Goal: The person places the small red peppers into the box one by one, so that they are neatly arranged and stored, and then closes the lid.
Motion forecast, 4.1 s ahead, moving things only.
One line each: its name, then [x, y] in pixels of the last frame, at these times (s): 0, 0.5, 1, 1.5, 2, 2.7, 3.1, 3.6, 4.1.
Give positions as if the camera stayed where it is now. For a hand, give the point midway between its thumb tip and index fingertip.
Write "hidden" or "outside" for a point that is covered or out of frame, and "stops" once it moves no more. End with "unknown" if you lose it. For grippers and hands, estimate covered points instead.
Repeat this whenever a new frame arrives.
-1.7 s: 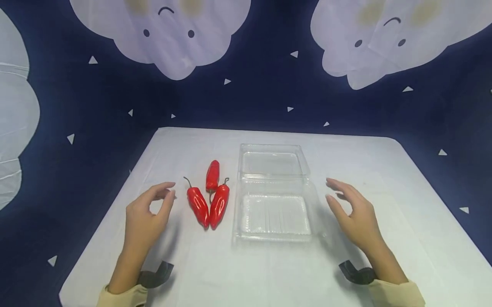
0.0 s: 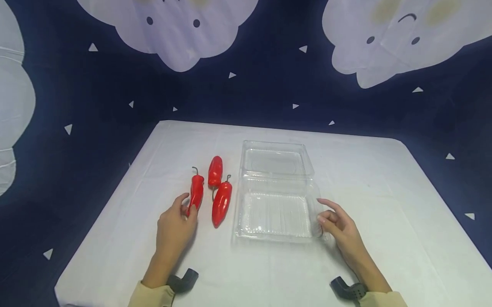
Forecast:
slender red chili pepper: [196, 194] [191, 183] [206, 176] [252, 177] [280, 191] [280, 202] stops
left hand: [192, 202] [180, 197] [191, 189] [232, 188] [265, 196] [264, 205] [264, 206] [244, 181] [222, 182]

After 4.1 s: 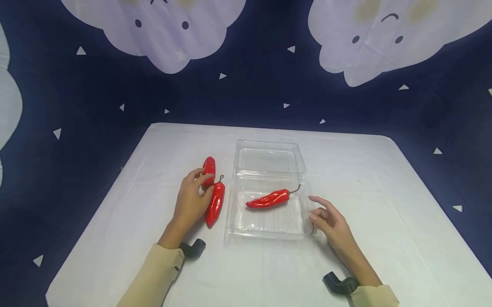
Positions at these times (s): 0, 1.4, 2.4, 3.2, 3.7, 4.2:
red chili pepper: [209, 171] [200, 168] [228, 162] [272, 191] [276, 206] [276, 205]
left hand: [214, 183] [190, 173] [214, 169] [259, 195] [270, 211] [265, 209]

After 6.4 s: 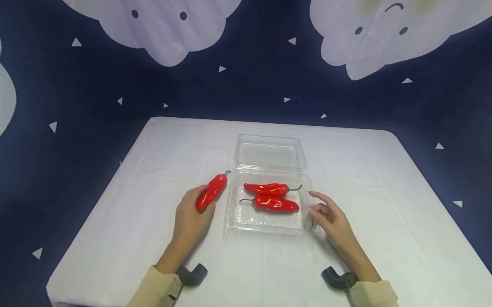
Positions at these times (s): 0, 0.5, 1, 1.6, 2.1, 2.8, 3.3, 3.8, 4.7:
red chili pepper: [211, 192] [207, 187] [204, 183] [225, 181] [259, 196] [272, 213] [270, 213] [269, 214] [268, 217]
left hand: [212, 196] [206, 190] [202, 187] [220, 186] [250, 201] [268, 215] [265, 216] [263, 216] [227, 162]

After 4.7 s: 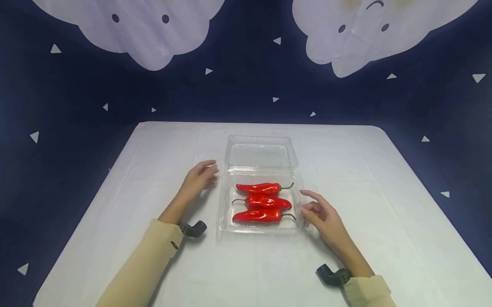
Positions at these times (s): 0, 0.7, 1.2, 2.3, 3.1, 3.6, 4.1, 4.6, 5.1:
clear plastic clamshell box: [261, 184] [262, 181] [262, 181] [265, 200] stops
left hand: [216, 164] [227, 160] [224, 165] [221, 177] [221, 183] [218, 212] [219, 216] stops
right hand: [302, 201] [302, 202] [301, 202] [316, 193] [308, 199] [309, 199] [311, 201] [311, 211] [312, 210]

